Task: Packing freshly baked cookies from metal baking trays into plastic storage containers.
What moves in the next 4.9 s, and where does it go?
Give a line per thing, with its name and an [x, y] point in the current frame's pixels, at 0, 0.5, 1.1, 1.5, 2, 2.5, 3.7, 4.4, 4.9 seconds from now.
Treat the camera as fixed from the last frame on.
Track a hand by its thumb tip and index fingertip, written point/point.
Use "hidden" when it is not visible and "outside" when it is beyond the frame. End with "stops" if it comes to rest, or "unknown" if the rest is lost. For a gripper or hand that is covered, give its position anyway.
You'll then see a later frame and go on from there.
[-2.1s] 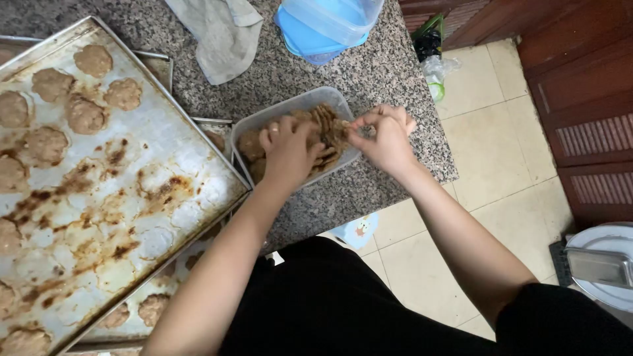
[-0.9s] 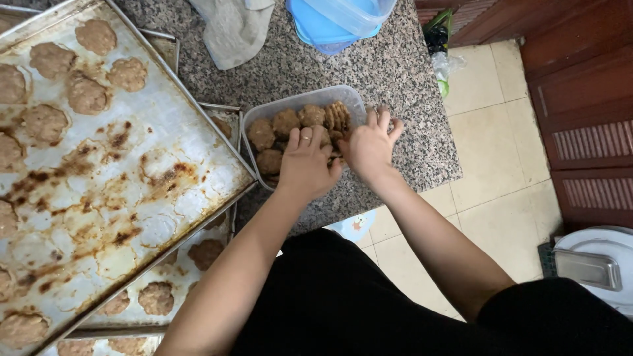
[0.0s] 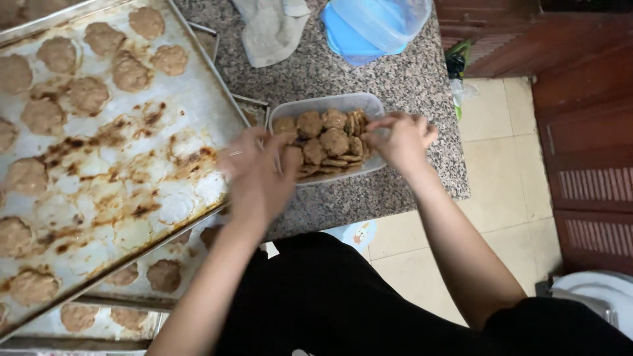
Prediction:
small stack of brown cookies: [364, 136] [310, 147] hidden hidden hidden hidden hidden hidden hidden
round brown cookie: [34, 287] [34, 287] [34, 287] [32, 297] outside [11, 251] [272, 174] [286, 184] [294, 181]
round brown cookie: hidden hidden outside outside outside outside [184, 242] [262, 216] [279, 201]
left hand: [294, 154]/[292, 139] [0, 301]/outside outside outside outside outside [187, 254]/[174, 251] [270, 219]/[252, 221] [288, 205]/[271, 211]
right hand: [367, 139]/[372, 134] [291, 152]/[298, 146] [106, 253]/[106, 242] [42, 315]/[43, 292] [6, 285]/[19, 259] [17, 265]/[17, 232] [279, 180]/[278, 179] [286, 172]/[298, 153] [283, 178]/[295, 150]

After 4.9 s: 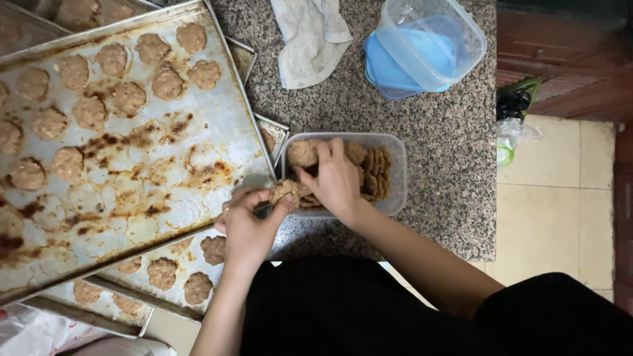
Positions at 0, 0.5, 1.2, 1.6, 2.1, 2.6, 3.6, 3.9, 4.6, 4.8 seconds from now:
round brown cookie: [286, 194] [302, 181] [307, 173] [305, 167] hidden hidden hidden hidden hidden hidden
round brown cookie: [67, 163] [67, 163] [67, 163] [67, 163] [67, 163] [67, 163] [67, 204] [223, 174] [306, 151] [303, 151]
round brown cookie: [28, 174] [28, 174] [28, 174] [28, 174] [26, 168] outside outside [38, 223] [239, 227] [258, 216]
left hand: [292, 199]/[277, 202] [302, 182]/[292, 183] [268, 194]/[258, 181] [156, 205]/[148, 198] [37, 172]/[6, 166] outside outside [52, 234]/[33, 242] [251, 240]/[239, 232] [268, 227]/[257, 221]
right hand: [298, 171]/[314, 145] [321, 183]/[315, 176] [312, 171]/[320, 165] [304, 183]/[317, 168] [223, 181]/[232, 168] [67, 194]/[75, 178] [79, 207]/[88, 196] [238, 179]/[245, 180] [315, 147]/[322, 148] [312, 147]/[320, 148]

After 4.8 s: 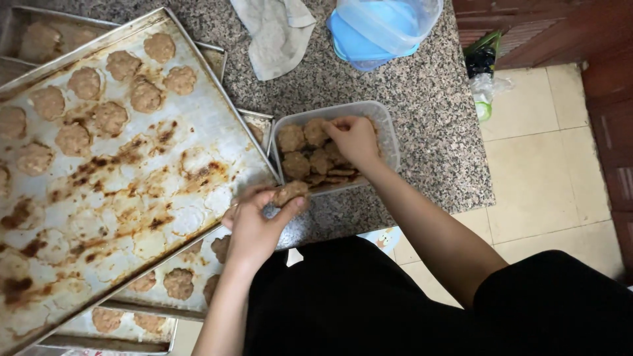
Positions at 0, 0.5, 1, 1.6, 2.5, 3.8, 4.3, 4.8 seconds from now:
round brown cookie: [291, 193] [301, 157] [293, 155] [298, 151] hidden hidden hidden hidden
round brown cookie: hidden hidden hidden hidden [12, 320] [94, 232] [205, 159] [368, 123]
round brown cookie: outside outside outside outside outside [1, 230] [2, 256] [208, 195]
left hand: [304, 200]/[289, 200] [317, 172]/[308, 165] [306, 162]/[298, 162] [324, 165]/[319, 164] [13, 323]/outside outside [6, 258]/outside [222, 208]/[203, 203]
right hand: [324, 128]/[330, 130] [351, 148]/[349, 140] [347, 163]/[356, 143] [356, 160]/[359, 148] [121, 255]/[119, 245] [63, 259]/[85, 234] [203, 169]/[210, 163] [377, 123]/[379, 131]

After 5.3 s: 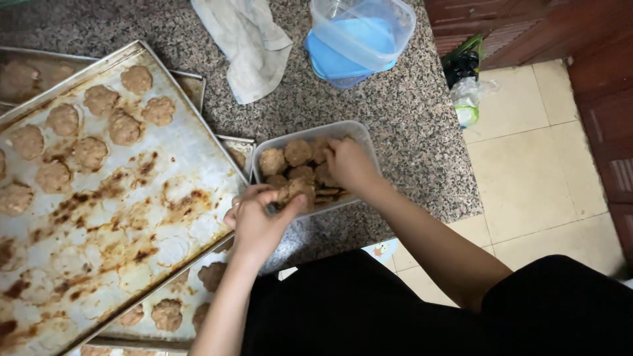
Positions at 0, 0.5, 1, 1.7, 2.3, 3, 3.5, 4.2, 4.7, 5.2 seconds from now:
round brown cookie: [297, 192] [319, 176] [319, 181] [320, 176] [308, 174] hidden hidden hidden hidden hidden
round brown cookie: [158, 111] [158, 111] [158, 111] [158, 111] [158, 111] [163, 95] [126, 108] [140, 126] [198, 179] [350, 157]
round brown cookie: [89, 153] [89, 153] [89, 153] [89, 153] [89, 153] [102, 128] [47, 152] [58, 162] [103, 213] [270, 210]
left hand: [310, 199]/[293, 199] [323, 168]/[309, 171] [321, 201]/[308, 185] [326, 194]/[314, 177] [210, 181]/[201, 170] [118, 134]/[88, 117] [45, 151]/[43, 153] [79, 162]/[56, 165] [121, 222]/[106, 227] [283, 217]/[267, 210]
right hand: [327, 150]/[329, 143] [329, 162]/[328, 167] [320, 146]/[321, 151] [326, 158]/[336, 144] [334, 160]/[341, 142] [164, 104]/[167, 77] [148, 120]/[148, 104] [145, 124]/[140, 95] [191, 194]/[211, 178] [346, 171]/[358, 151]

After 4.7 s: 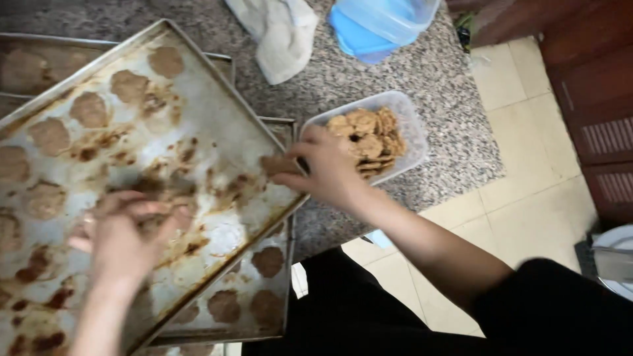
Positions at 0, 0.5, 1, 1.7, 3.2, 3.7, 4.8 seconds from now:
round brown cookie: [280, 166] [418, 137] [398, 130] [393, 127] [393, 117] stops
round brown cookie: [173, 210] [377, 190] [372, 189] [385, 163] [392, 155] [384, 157] hidden
left hand: [191, 218]/[170, 225] [373, 199]/[347, 194] [369, 197]/[345, 197] [382, 175]/[361, 174] [403, 173]/[389, 153] [379, 160]/[363, 141] [14, 217]/outside
right hand: [276, 182]/[290, 165] [409, 151]/[418, 131] [388, 145]/[399, 120] [387, 147]/[395, 119] [415, 153]/[418, 140] [423, 146]/[426, 130] [42, 187]/[57, 158]

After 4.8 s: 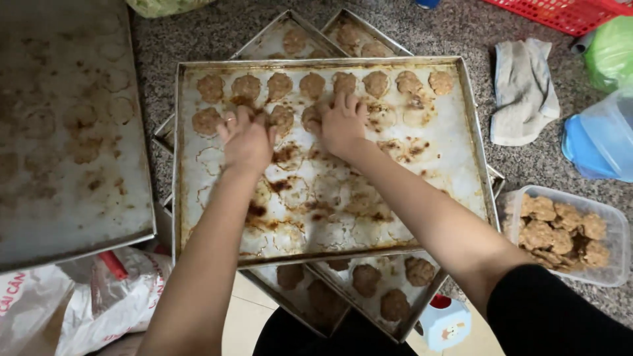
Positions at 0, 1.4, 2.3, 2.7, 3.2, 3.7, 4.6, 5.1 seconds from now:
round brown cookie: [314, 120] [271, 147] [344, 178] [439, 221] [606, 267] [608, 281] outside outside
round brown cookie: [247, 121] [240, 123] [212, 131] [230, 151] [453, 262] [529, 284] [577, 297] [589, 292]
left hand: [275, 132]/[264, 122] [248, 132]/[233, 119] [214, 134]/[202, 118] [238, 157]/[212, 146] [465, 280]/[439, 260] [552, 303]/[510, 284] [573, 314]/[573, 297] [605, 314]/[589, 291]
right hand: [308, 124]/[323, 111] [265, 153]/[269, 131] [338, 189]/[352, 181] [429, 236]/[443, 224] [585, 273]/[596, 271] [577, 276]/[588, 262] outside outside

